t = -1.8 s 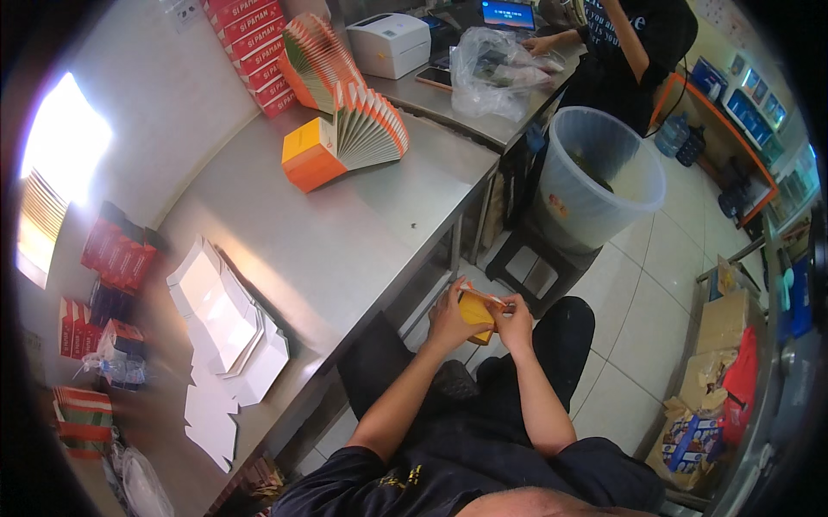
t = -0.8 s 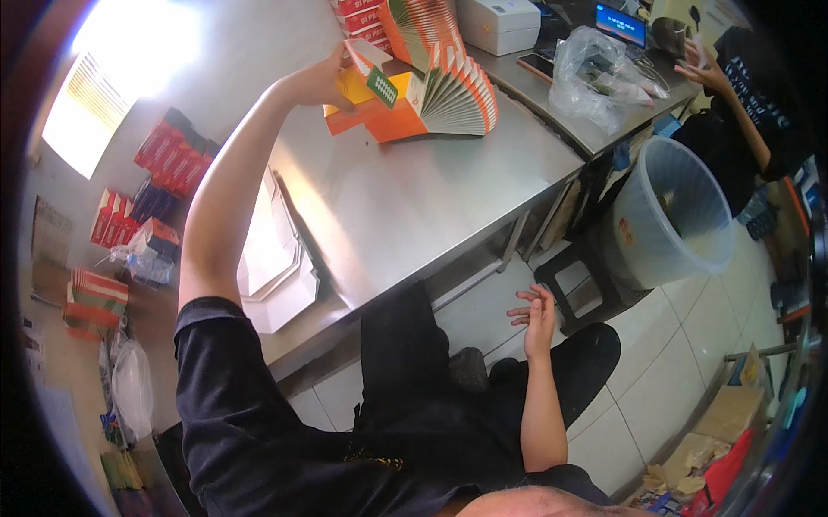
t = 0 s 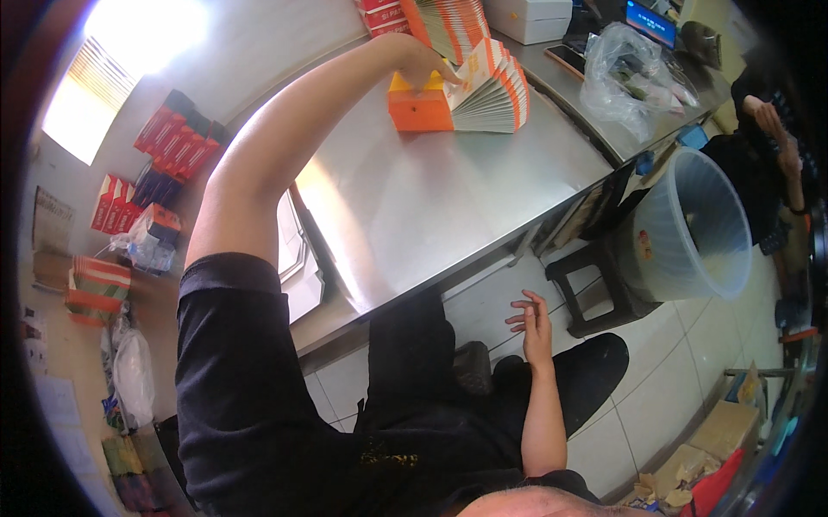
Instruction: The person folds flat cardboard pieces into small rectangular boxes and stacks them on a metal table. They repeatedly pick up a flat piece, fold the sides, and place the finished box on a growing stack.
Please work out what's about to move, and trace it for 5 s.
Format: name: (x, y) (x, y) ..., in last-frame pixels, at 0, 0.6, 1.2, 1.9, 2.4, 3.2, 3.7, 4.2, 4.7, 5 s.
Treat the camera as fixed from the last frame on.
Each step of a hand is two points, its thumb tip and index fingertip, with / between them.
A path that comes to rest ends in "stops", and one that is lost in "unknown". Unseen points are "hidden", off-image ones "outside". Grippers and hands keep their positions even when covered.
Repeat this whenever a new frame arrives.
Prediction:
left hand: (409, 94)/(460, 86) (479, 93)/(477, 85) (298, 36)/(278, 35) (301, 248)/(296, 212) (297, 192)/(300, 169) outside outside (410, 5)/outside outside (460, 12)/(482, 2)
right hand: (527, 306)/(524, 292) (529, 307)/(522, 293) (525, 303)/(513, 297) (526, 308)/(521, 305) (521, 313)/(517, 310) (526, 314)/(524, 311) (527, 319)/(527, 315) (525, 320)/(525, 316) (527, 320)/(526, 317) (514, 316)/(514, 313)

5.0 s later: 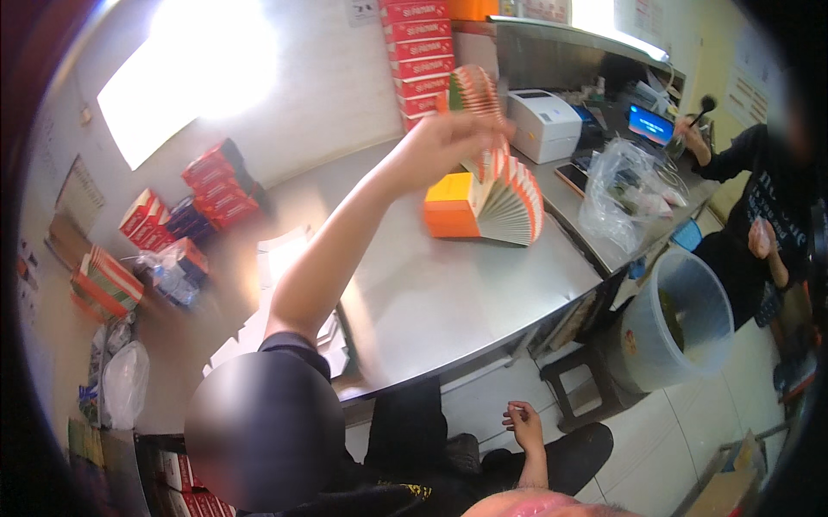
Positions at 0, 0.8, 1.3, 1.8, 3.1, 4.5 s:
printed cardboard box blank: hidden hidden hidden (291, 295) (300, 267) (295, 255)
pile of flat white cardboard blanks: (281, 265) (281, 265) (281, 265) (298, 300) (305, 273) (301, 263)
left hand: (492, 158)/(509, 147) (381, 392)/(407, 334) (331, 378)/(329, 331) (309, 358)/(314, 345) (318, 324)/(311, 293) (309, 299)/(307, 276)
right hand: (508, 408)/(508, 406) (500, 414)/(502, 415) (491, 418)/(492, 417) (492, 422)/(494, 420) stops

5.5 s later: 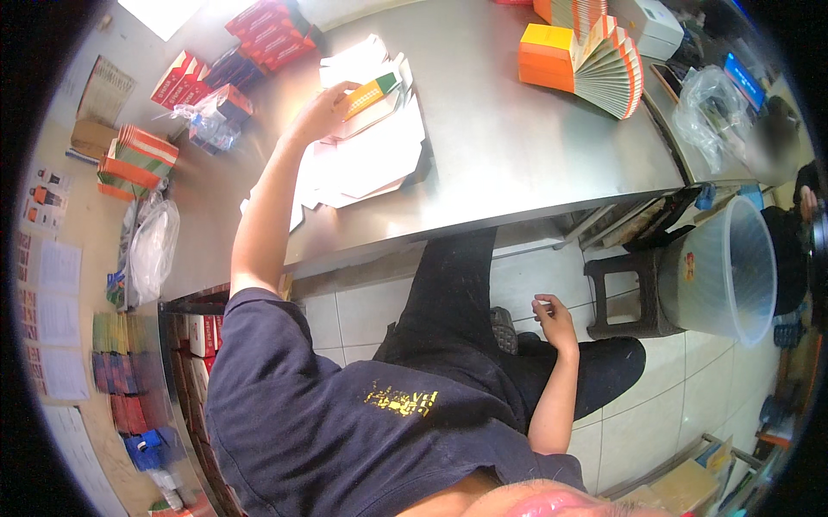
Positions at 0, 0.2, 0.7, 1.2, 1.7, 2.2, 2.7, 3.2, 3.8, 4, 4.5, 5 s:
printed cardboard box blank: (365, 84) (345, 66) (622, 281) (566, 280) (550, 275) (548, 285) (571, 262) (546, 289) (549, 293) (541, 290) (545, 282) (552, 293)
left hand: (351, 100)/(358, 94) (329, 83)/(332, 76) (584, 338)/(598, 333) (571, 277)/(566, 262) (570, 266)/(570, 256) (569, 265)/(570, 264) (559, 256)/(559, 256) (567, 268)/(568, 269) (565, 278)/(566, 276) (566, 270)/(569, 268) (561, 265)/(559, 257) (565, 269)/(564, 269)
right hand: (534, 303)/(537, 299) (533, 302)/(536, 298) (563, 289)/(586, 275) (544, 305)/(576, 286) (560, 287)/(568, 267) (584, 279)/(580, 283) (561, 276)/(571, 272) (578, 276)/(575, 277) (575, 278)/(574, 280) (573, 277)/(573, 279) (580, 277)/(581, 284) (596, 282)/(592, 284)

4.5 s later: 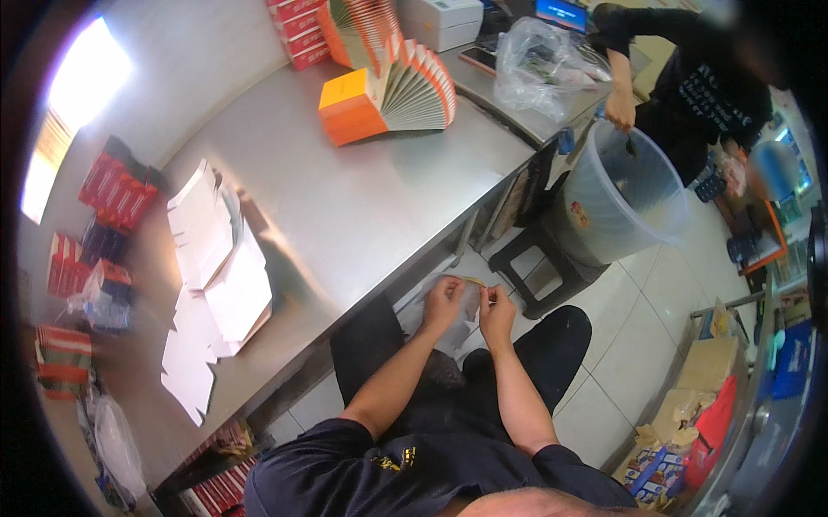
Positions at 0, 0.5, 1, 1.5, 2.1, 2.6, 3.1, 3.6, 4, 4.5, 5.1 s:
printed cardboard box blank: (455, 310) (468, 315) (470, 315) (469, 320) (479, 298) (483, 301) (490, 299) (494, 256) (459, 306) (455, 303) (448, 299)
left hand: (462, 286)/(456, 280) (468, 288)/(467, 288) (469, 288)/(466, 283) (468, 287)/(467, 282) (475, 292)/(473, 283) (473, 293)/(462, 287) (460, 288)/(459, 272) (473, 311)/(465, 292) (468, 285)/(454, 273) (473, 297)/(473, 294) (466, 295)/(467, 292)
right hand: (484, 287)/(489, 293) (502, 282)/(501, 285) (475, 292)/(479, 290) (475, 292)/(473, 294) (480, 293)/(480, 290) (473, 296)/(470, 293) (467, 296)/(467, 301) (488, 291)/(493, 286) (480, 307)/(478, 283) (486, 293)/(488, 297) (475, 298)/(476, 298)

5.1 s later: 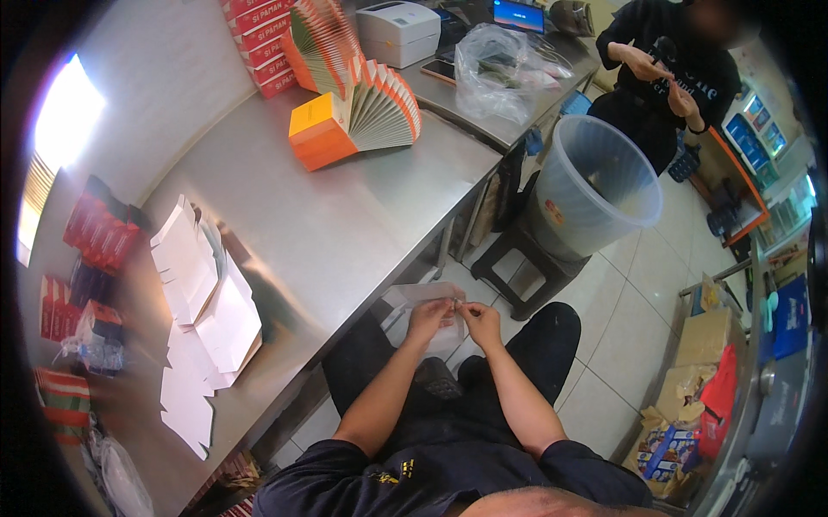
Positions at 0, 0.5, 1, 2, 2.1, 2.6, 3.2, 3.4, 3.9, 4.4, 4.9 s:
printed cardboard box blank: (433, 310) (438, 305) (451, 302) (478, 302) (482, 307) (472, 306) (459, 314) (448, 312) (440, 336) (435, 329) (432, 326)
left hand: (451, 304)/(452, 301) (449, 309)/(450, 306) (425, 295)/(419, 288) (452, 304)/(445, 298) (449, 302)/(444, 299) (454, 308)/(442, 299) (435, 318)/(422, 314) (432, 311)/(415, 302) (436, 289)/(435, 289) (449, 299)/(450, 299) (445, 301)/(447, 296)
right hand: (460, 306)/(461, 307) (458, 308)/(462, 308) (473, 297)/(479, 294) (460, 306)/(457, 306) (459, 306)/(454, 306) (454, 309)/(451, 309) (482, 289)/(501, 277) (475, 294)/(487, 282) (455, 300)/(457, 297) stops

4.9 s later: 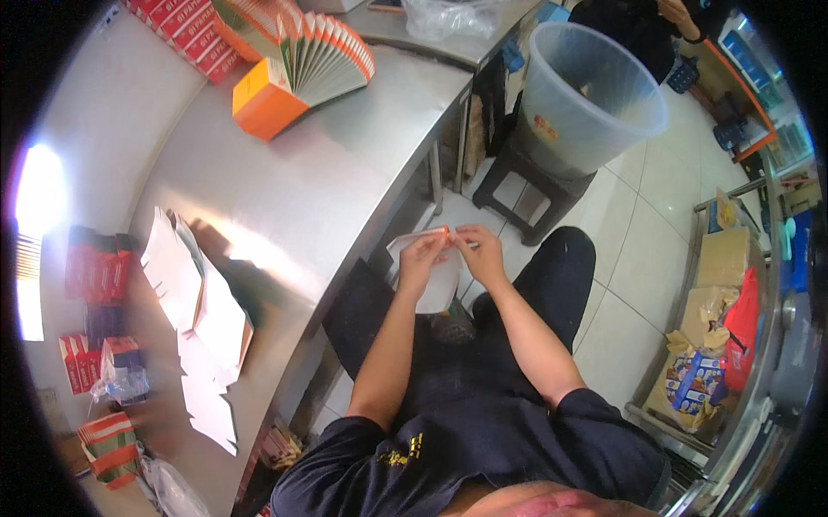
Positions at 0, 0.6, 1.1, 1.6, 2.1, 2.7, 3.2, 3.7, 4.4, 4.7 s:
printed cardboard box blank: (433, 269) (435, 268) (439, 270) (448, 268) (461, 274) (468, 266) (466, 256) (471, 259) (458, 260) (450, 274)
left hand: (443, 240)/(445, 234) (443, 240)/(445, 233) (447, 241)/(449, 235) (422, 232)/(409, 221) (449, 244)/(444, 236) (442, 233)/(443, 227) (448, 239)/(443, 228) (453, 238)/(442, 234) (427, 227)/(420, 217) (430, 229)/(419, 213)
right hand: (455, 238)/(455, 236) (454, 240)/(455, 239) (453, 239)/(461, 241) (472, 229)/(479, 232) (459, 233)/(460, 234) (455, 235)/(451, 236) (454, 240)/(455, 235) (453, 241)/(452, 238) (477, 227)/(479, 220) (481, 222)/(474, 221)

